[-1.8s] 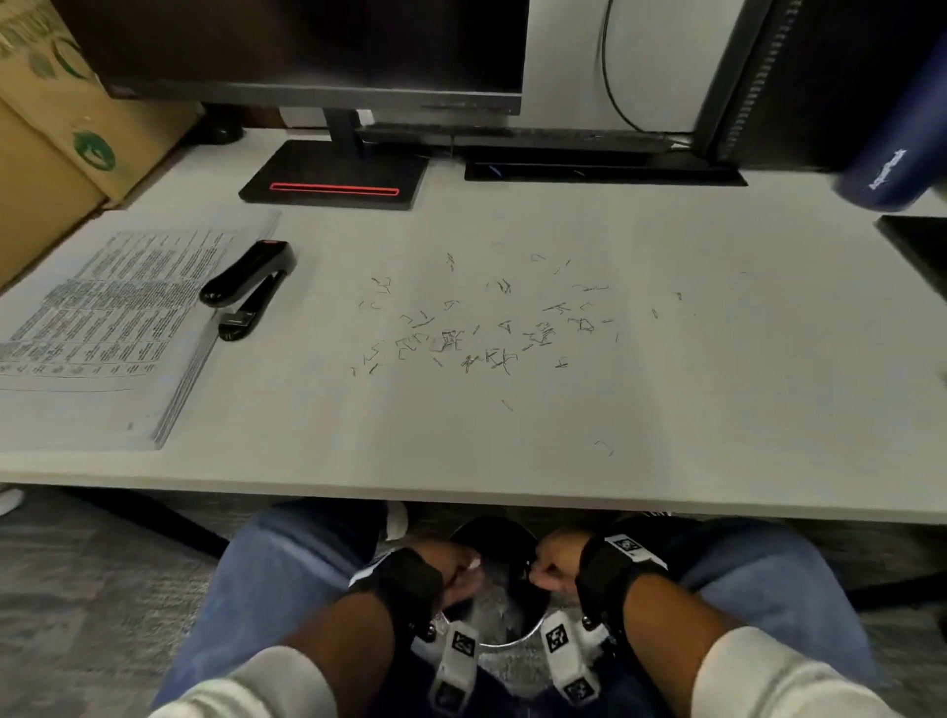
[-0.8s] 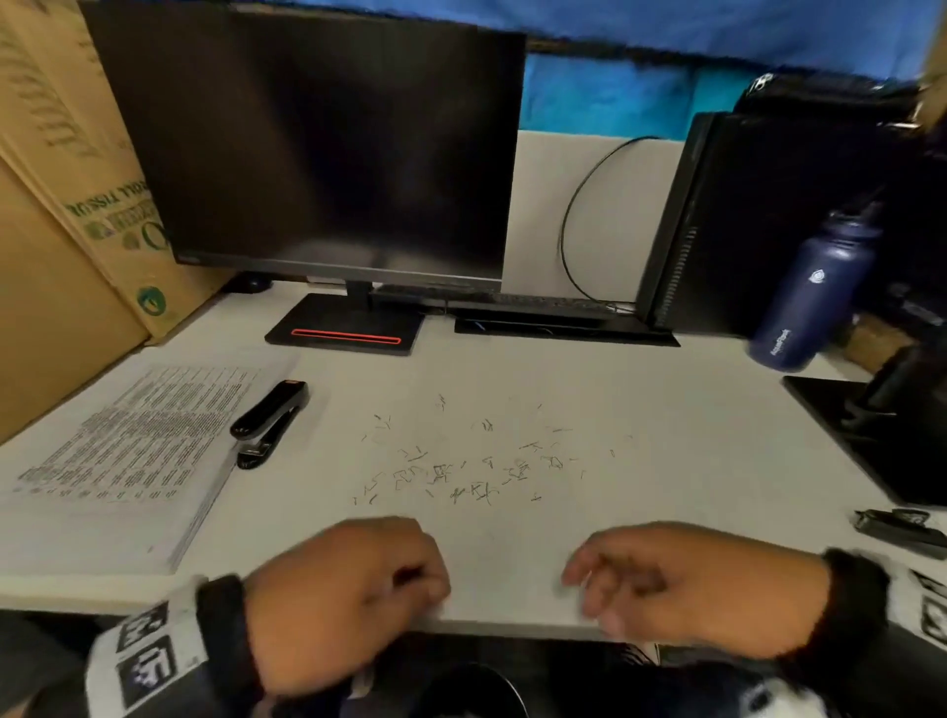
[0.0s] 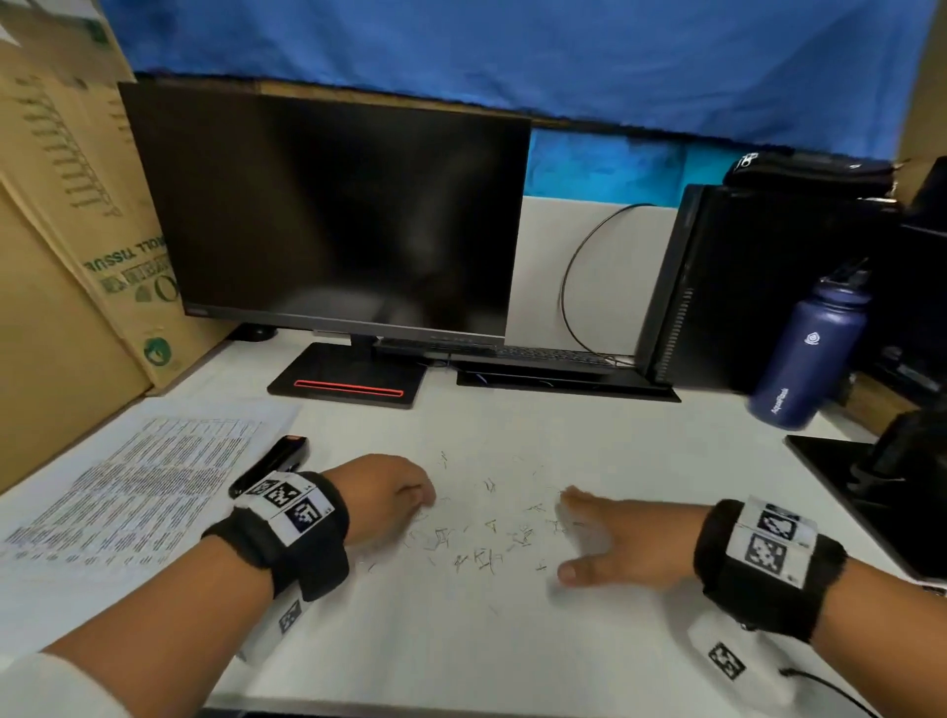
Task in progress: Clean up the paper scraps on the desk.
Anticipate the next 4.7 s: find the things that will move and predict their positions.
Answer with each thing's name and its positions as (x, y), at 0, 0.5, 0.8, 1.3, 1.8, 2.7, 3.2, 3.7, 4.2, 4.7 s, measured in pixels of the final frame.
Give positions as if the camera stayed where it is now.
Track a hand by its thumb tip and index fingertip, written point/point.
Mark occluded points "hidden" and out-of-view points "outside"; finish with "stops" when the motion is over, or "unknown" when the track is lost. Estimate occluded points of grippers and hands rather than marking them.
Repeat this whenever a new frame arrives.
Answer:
small paper scraps: (481, 540) (463, 548) (452, 540) (465, 548) (506, 530) (477, 550) (485, 551) (492, 558) (511, 561) (481, 575)
left hand: (418, 487)/(429, 501) (398, 488)/(402, 506) (365, 497)/(372, 483) (412, 518)/(410, 513) (484, 566)/(491, 538) (429, 565)/(422, 560) (457, 539)/(479, 545) (455, 518)/(461, 521) (440, 537)/(458, 547) (405, 458)/(406, 446)
right hand: (555, 569)/(565, 486) (438, 522)/(463, 482) (441, 479)/(467, 435) (503, 546)/(493, 500) (514, 554)/(530, 506) (519, 553)/(523, 539) (524, 542)/(504, 555) (547, 494)/(533, 491) (612, 513)/(624, 503) (690, 534)/(670, 503)

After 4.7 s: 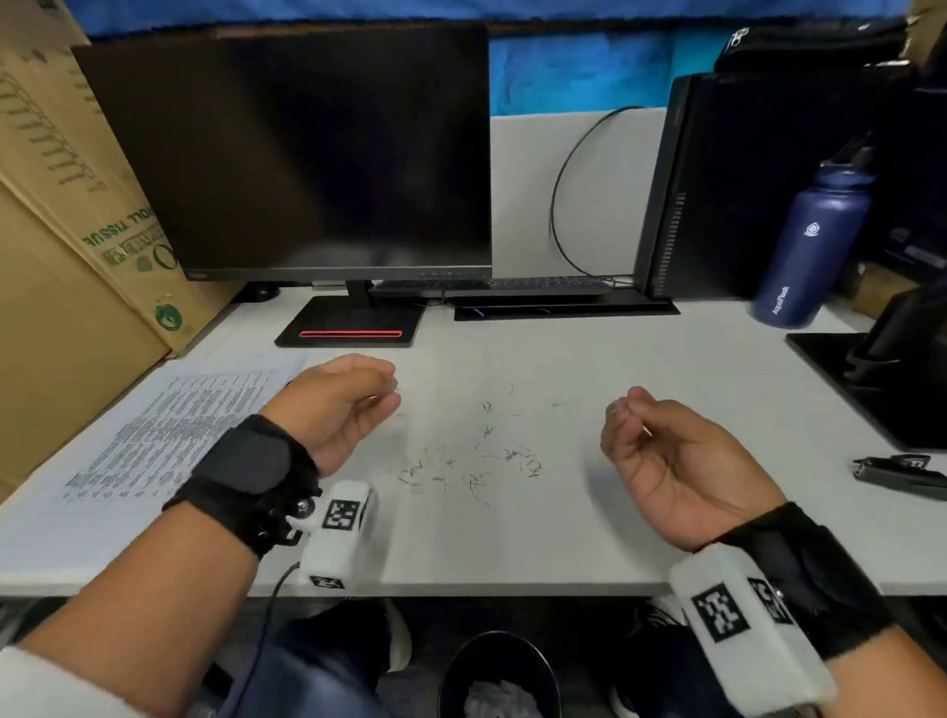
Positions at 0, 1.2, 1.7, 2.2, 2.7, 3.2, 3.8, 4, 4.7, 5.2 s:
small paper scraps: (473, 469) (473, 469) (473, 469) (473, 469) (473, 469) (453, 459) (441, 469) (457, 468) (481, 465) (463, 479)
left hand: (394, 382)/(392, 371) (476, 662)/(483, 651) (468, 654)/(467, 647) (391, 579)/(396, 574) (455, 540)/(418, 452) (449, 557)/(402, 494) (441, 438)/(399, 391) (471, 435)/(444, 377) (429, 435)/(417, 427) (449, 463)/(464, 438)
right hand: (645, 412)/(638, 394) (522, 671)/(514, 653) (502, 677)/(500, 654) (516, 600)/(502, 602) (569, 504)/(604, 426) (521, 447)/(548, 409) (466, 472)/(462, 416) (510, 457)/(496, 438) (532, 424)/(547, 385) (470, 484)/(476, 430)

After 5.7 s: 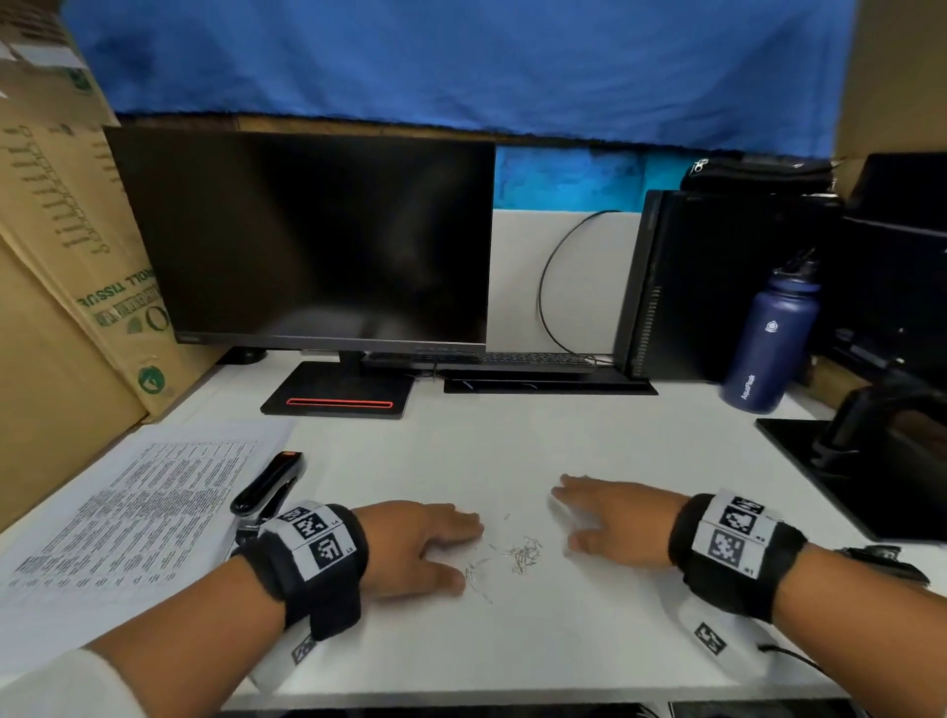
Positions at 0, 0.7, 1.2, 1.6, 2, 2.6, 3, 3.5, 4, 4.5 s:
small paper scraps: (506, 560) (468, 561) (482, 573) (479, 573) (492, 571) (474, 571) stops
left hand: (464, 578)/(486, 517) (375, 513)/(364, 518) (445, 580)/(463, 564) (437, 559)/(456, 570) (424, 528)/(426, 527) outside/(400, 694) outside outside outside (431, 585)/(397, 528)
right hand: (565, 537)/(550, 483) (603, 549)/(618, 532) (572, 560)/(569, 574) (557, 552)/(548, 566) (568, 501)/(561, 496) outside outside outside outside (593, 557)/(571, 531)

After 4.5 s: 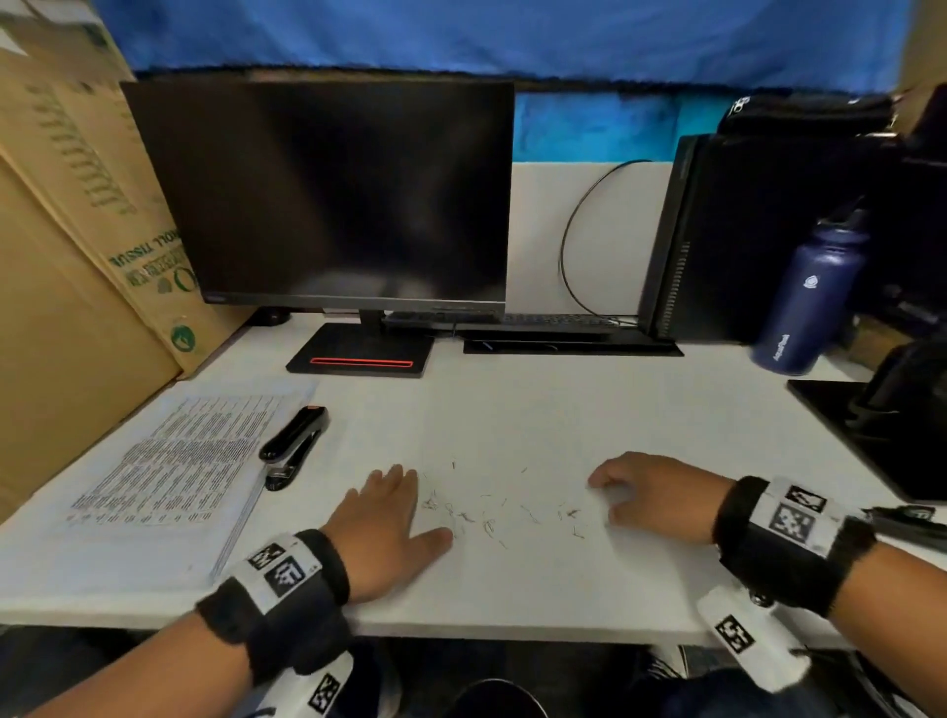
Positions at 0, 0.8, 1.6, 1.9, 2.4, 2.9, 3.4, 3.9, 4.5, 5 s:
small paper scraps: (491, 518) (462, 521) (515, 524) (488, 530) (499, 528) (474, 536) (474, 536) (474, 536) (464, 540) (436, 550)
left hand: (449, 531)/(417, 479) (412, 549)/(391, 483) (486, 529)/(479, 518) (439, 533)/(452, 537) (488, 553)/(482, 485) (535, 625)/(579, 675) (543, 627)/(567, 630) (521, 612)/(573, 627) (473, 604)/(530, 626) (473, 613)/(516, 624)
right hand: (609, 508)/(588, 485) (435, 486)/(423, 451) (571, 504)/(538, 451) (594, 526)/(544, 509) (576, 582)/(524, 527) (541, 606)/(550, 510) (504, 695)/(488, 598) (537, 575)/(537, 519) (481, 528)/(492, 487) outside/(425, 619)

